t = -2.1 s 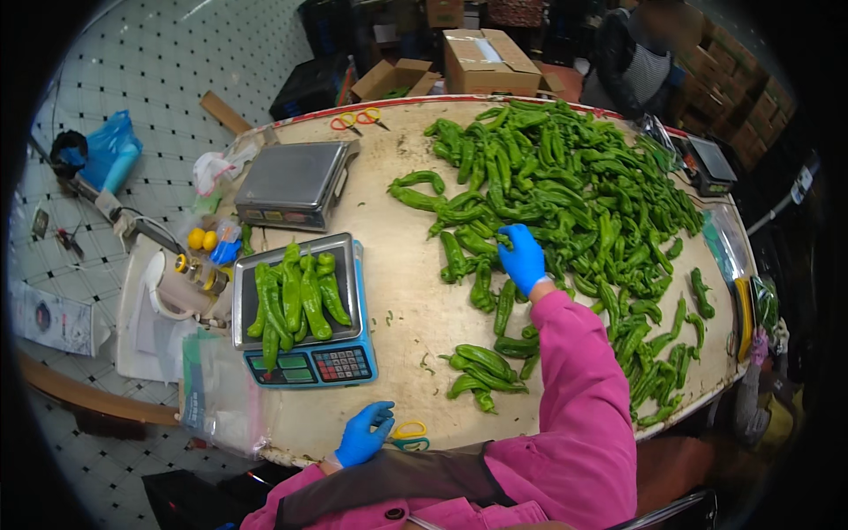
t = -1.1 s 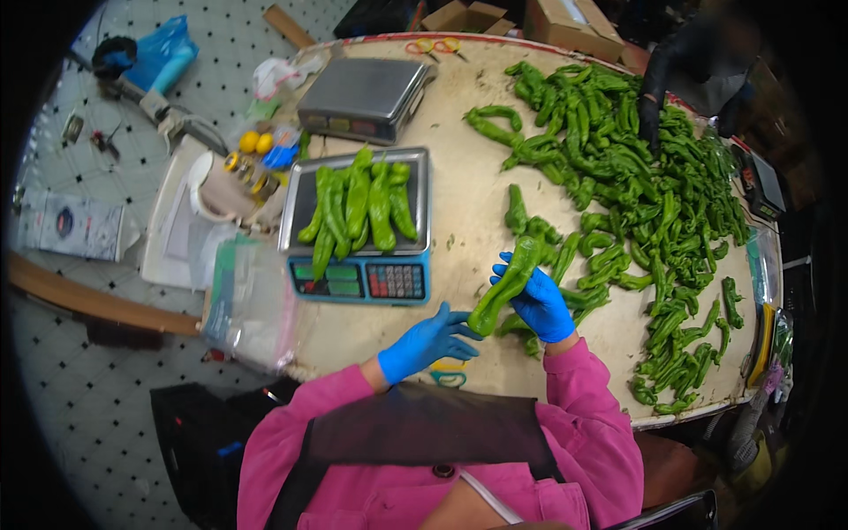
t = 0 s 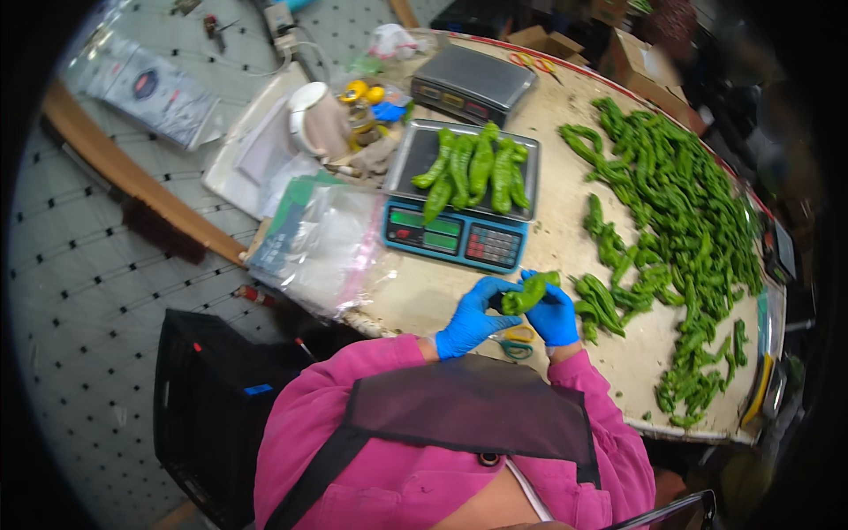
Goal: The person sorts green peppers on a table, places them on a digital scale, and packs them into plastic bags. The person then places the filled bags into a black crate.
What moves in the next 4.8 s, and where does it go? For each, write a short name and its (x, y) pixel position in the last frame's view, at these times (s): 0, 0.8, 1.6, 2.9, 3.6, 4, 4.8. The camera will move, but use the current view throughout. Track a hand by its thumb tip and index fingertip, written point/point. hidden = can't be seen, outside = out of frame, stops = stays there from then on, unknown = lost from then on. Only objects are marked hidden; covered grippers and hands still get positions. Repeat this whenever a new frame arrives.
large green pepper: (529, 293) (493, 213) (494, 167) (487, 154) (518, 306) (535, 321) (687, 300)
left hand: (516, 321)/(516, 290) (487, 248)/(479, 223) (375, 256)/(366, 248) (488, 192)/(477, 166) (491, 332)/(507, 309) (508, 349)/(532, 326) (536, 342)/(546, 325)
right hand: (549, 288)/(532, 271) (514, 281)/(524, 254) (509, 304)/(514, 284) (514, 302)/(515, 289) (547, 309)/(545, 279) (552, 320)/(556, 301) (683, 326)/(683, 320)

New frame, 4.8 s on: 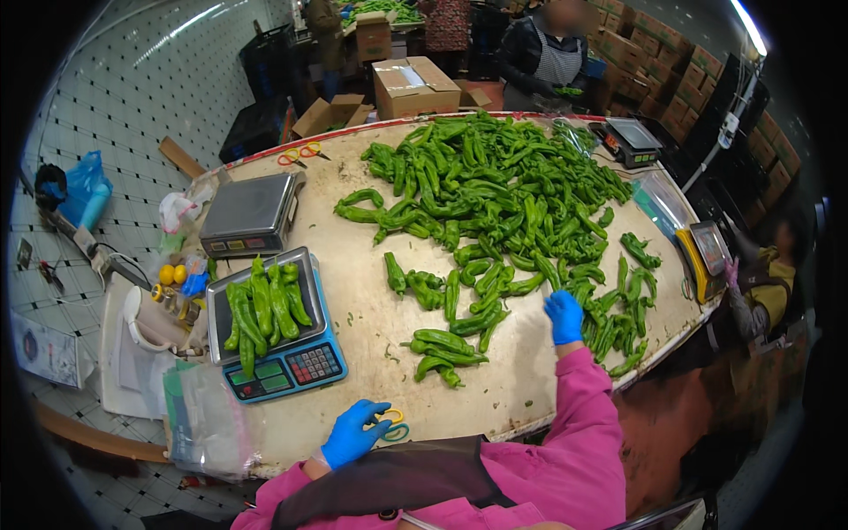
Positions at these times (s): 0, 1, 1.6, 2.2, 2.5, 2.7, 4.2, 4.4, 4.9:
long bent green pepper: hidden hidden hidden (451, 289) (418, 357) (398, 370) (329, 410) (351, 408) (372, 397)
slender green pepper: hidden hidden hidden (467, 262) (435, 326) (420, 349) (277, 304) stops
short green pepper: (469, 253) (433, 262) (430, 271) (430, 271) (430, 271) (430, 271) hidden hidden hidden
left hand: (390, 426)/(390, 407) (382, 402)/(379, 390) (374, 395)/(372, 385) (381, 390)/(381, 379) (394, 379)/(420, 379) (390, 394)/(395, 385) (316, 432)/(324, 434) (346, 423)/(346, 419) (266, 417)/(258, 416)
right hand: (558, 295)/(557, 289) (449, 284)/(455, 267) (476, 205)/(472, 184) (471, 272)/(462, 244) (443, 339)/(414, 320) (428, 349)/(405, 329) (291, 340)/(295, 325) (339, 404)/(333, 388) (366, 412)/(359, 388)

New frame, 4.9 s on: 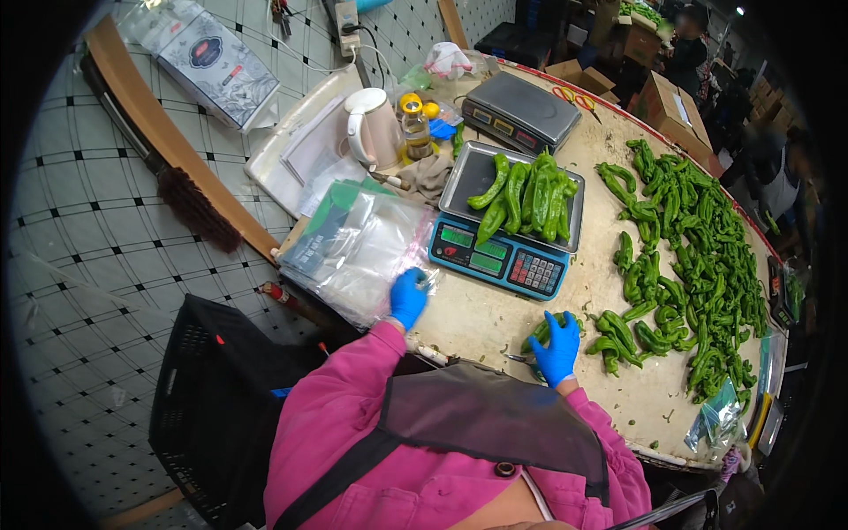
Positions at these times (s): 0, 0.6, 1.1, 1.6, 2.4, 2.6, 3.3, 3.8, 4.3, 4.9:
long bent green pepper: (542, 333) (558, 328) (566, 327) stops
clear plastic bag with green print: (355, 252) (366, 243) (356, 248) (354, 275) (355, 256) (357, 246) (351, 262) (370, 268) (373, 272) (390, 265)
left hand: (428, 284)/(422, 278) (360, 256)/(359, 257) (360, 268)/(362, 268) (370, 316)/(384, 304) (418, 288)/(410, 270) (351, 269)/(351, 266) (377, 258)/(408, 241) (411, 288)/(407, 276) (415, 307)/(422, 282) (417, 312)/(427, 281)
right hand: (536, 342)/(549, 318) (542, 330)/(559, 311) (468, 314)/(467, 289) (402, 314)/(404, 304) (446, 317)/(446, 275) (465, 326)/(469, 289) (419, 304)/(418, 289) (431, 335)/(421, 313) (437, 319)/(428, 292) (532, 205)/(567, 170)

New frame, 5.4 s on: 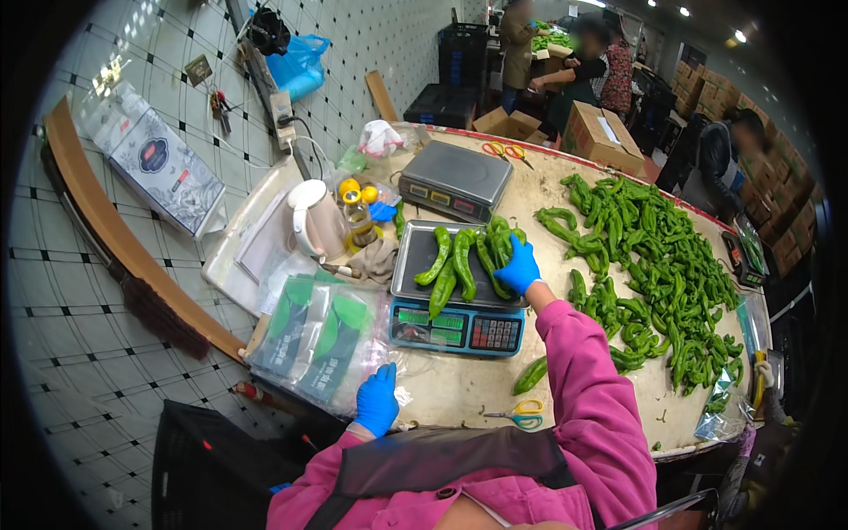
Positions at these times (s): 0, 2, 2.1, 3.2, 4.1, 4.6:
clear plastic bag with green print: (350, 351) (365, 374) (367, 375) (359, 384) (384, 383) (378, 384)
bunch of green peppers: (498, 252) (450, 408) (449, 406) (456, 407) (406, 369) (398, 365)
left hand: (389, 392)/(393, 366) (377, 407)/(384, 367) (379, 410)/(388, 369) (415, 417)/(432, 376) (437, 439)/(459, 395) (435, 445)/(450, 399)
right hand: (494, 272)/(513, 232) (482, 429)/(463, 401) (481, 426)/(459, 399) (466, 407)/(447, 398) (436, 378)/(421, 379) (420, 401)/(409, 385)

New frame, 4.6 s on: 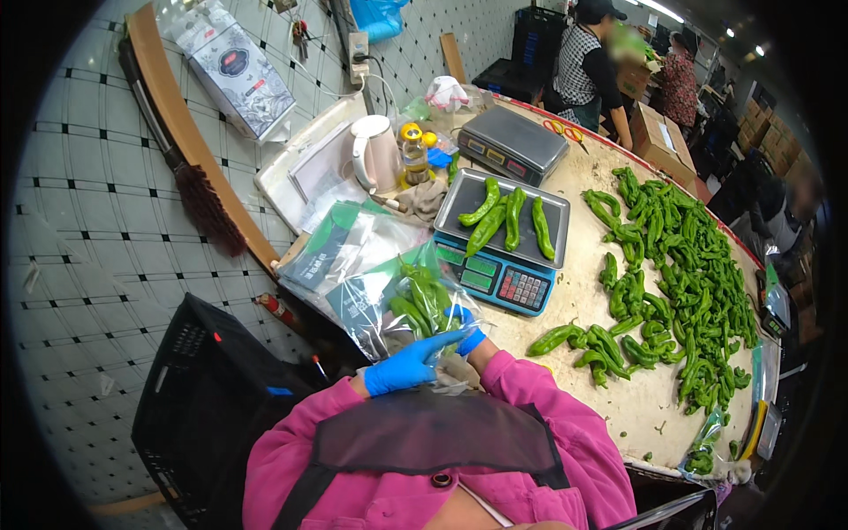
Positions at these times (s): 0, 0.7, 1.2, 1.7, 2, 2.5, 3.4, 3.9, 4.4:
clear plastic bag with green print: (401, 302) (425, 306) (420, 310) (421, 308) (412, 313) (412, 317) (415, 314) (419, 316) (423, 318)
bunch of green peppers: (423, 299) (429, 304) (424, 308) (426, 308) (415, 307) (408, 312) (413, 313) (419, 315) (422, 316)
handful of long green peppers: (527, 224) (529, 217) (549, 222) (541, 302) (457, 343) (428, 321) (427, 316) (433, 325) (436, 330)
pair of green peppers: (485, 217) (485, 217) (485, 217) (485, 217) (485, 217) (485, 217) (493, 202) (536, 272) (528, 303)
left hand: (442, 376)/(467, 333) (431, 352)/(444, 351) (445, 352)/(445, 336) (437, 354)/(447, 316) (438, 358)/(450, 313) (417, 355)/(427, 311) (415, 373)/(434, 329) (425, 360)/(443, 319) (426, 359)/(440, 318)
right hand: (436, 339)/(429, 323) (514, 230)/(534, 215) (554, 226)/(545, 215) (558, 310)/(534, 296) (479, 372)/(473, 346) (442, 372)/(424, 354) (486, 207)/(502, 192) (548, 265)/(524, 256) (545, 302)/(511, 290)

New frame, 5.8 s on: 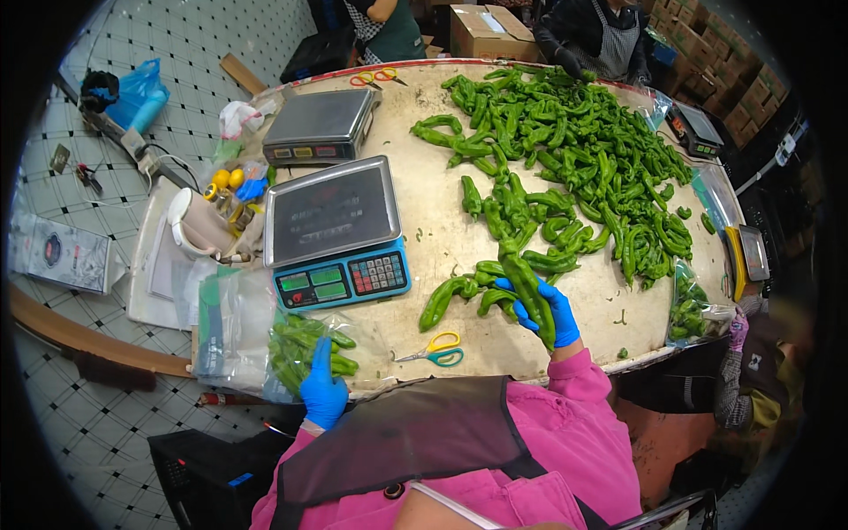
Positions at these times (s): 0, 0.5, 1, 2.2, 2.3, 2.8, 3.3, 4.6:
long bent green pepper: (439, 302) (439, 302) (439, 302) (466, 305) (479, 306) (460, 313) (436, 336) (341, 257)
clear plastic bag with green print: (311, 351) (309, 354) (288, 358) (260, 231) (276, 200) (309, 217) (309, 217) (292, 219)
bunch of green peppers: (307, 348) (306, 351) (297, 351) (269, 221) (285, 190) (318, 205) stops
handful of long green peppers: (322, 356) (323, 358) (303, 348) (277, 230) (292, 201) (327, 209) stops
pair of green peppers: (526, 289) (467, 337) (307, 352) (281, 227) (298, 197) (334, 204) stops
left hand: (335, 377)/(327, 338) (334, 383)/(326, 341) (340, 394)/(324, 353) (204, 223)/(189, 175) (232, 211)/(223, 168) (359, 312)/(365, 272) (408, 365)/(418, 330) (300, 261)/(291, 235)
right hand: (542, 283)/(514, 269) (463, 341)/(438, 323) (320, 370)/(300, 355) (494, 337)/(484, 309) (507, 332)/(493, 306) (496, 339)/(470, 325) (476, 351)/(455, 338) (358, 271)/(350, 265)

